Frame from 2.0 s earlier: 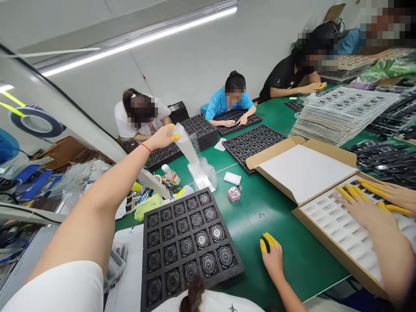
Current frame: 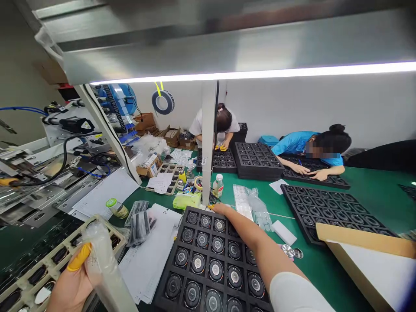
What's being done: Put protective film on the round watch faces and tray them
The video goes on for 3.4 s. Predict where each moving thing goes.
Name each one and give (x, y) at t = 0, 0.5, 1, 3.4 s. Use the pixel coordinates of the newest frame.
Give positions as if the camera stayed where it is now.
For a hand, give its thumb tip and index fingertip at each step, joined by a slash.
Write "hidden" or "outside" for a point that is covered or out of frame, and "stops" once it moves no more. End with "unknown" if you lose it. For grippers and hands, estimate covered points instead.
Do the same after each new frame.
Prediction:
long plastic-wrapped pack of protective film: (108, 270) (115, 291) (143, 275) outside
white plastic bottle with yellow label: hidden (231, 200) (222, 198) (226, 222)
left hand: (94, 245)/(91, 234) (99, 249)/(99, 248) (129, 229)/(131, 228) outside
right hand: (207, 208)/(207, 204) (229, 195)/(230, 191) (214, 199)/(216, 195) outside

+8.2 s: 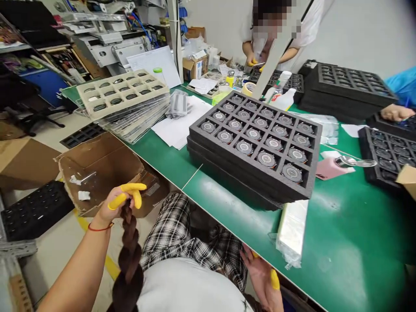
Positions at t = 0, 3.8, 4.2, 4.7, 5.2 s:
stack of black foam trays of watches: (255, 146) hidden (233, 134) (237, 127) (239, 128)
round black watch face: (292, 172) (292, 172) (282, 168) hidden hidden

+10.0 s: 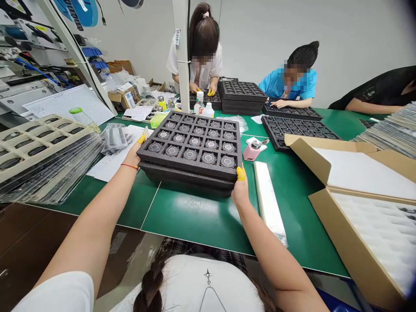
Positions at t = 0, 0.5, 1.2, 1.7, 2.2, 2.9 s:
round black watch face: (228, 161) (232, 160) (229, 155) (230, 159) (203, 198) (196, 205)
small white and yellow scraper card: hidden hidden (161, 181) (207, 211) (211, 212) (211, 212)
right hand: (238, 169)/(232, 162) (235, 172)/(234, 174) (242, 157)/(239, 157) (229, 163)/(228, 156) (215, 196)/(209, 189) (205, 202)/(187, 200)

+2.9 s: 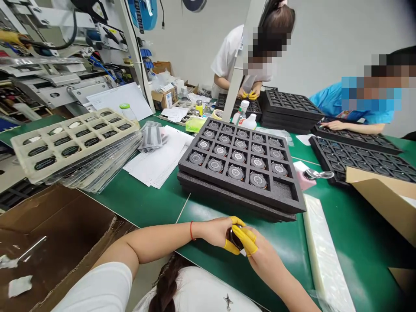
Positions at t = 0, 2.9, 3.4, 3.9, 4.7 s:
round black watch face: (235, 237) (192, 220) stops
left hand: (240, 265)/(248, 239) (205, 133)/(205, 129) (201, 133)/(201, 130) (203, 135)/(202, 131) (199, 134)/(197, 130)

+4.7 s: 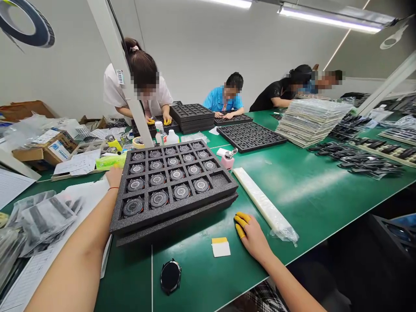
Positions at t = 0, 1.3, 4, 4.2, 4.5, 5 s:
round black watch face: (170, 276) (170, 276) (170, 276) (170, 276) (171, 281) (193, 253)
small white wiping cloth: hidden (185, 220) (229, 154) (225, 156) (242, 165) (204, 253)
left hand: (129, 174)/(125, 170) (182, 215)/(175, 213) unknown
right hand: (238, 224)/(232, 218) (229, 225)/(221, 216) (234, 153)/(230, 153) (234, 154)/(229, 153) (246, 168)/(239, 159) (213, 246)/(200, 255)

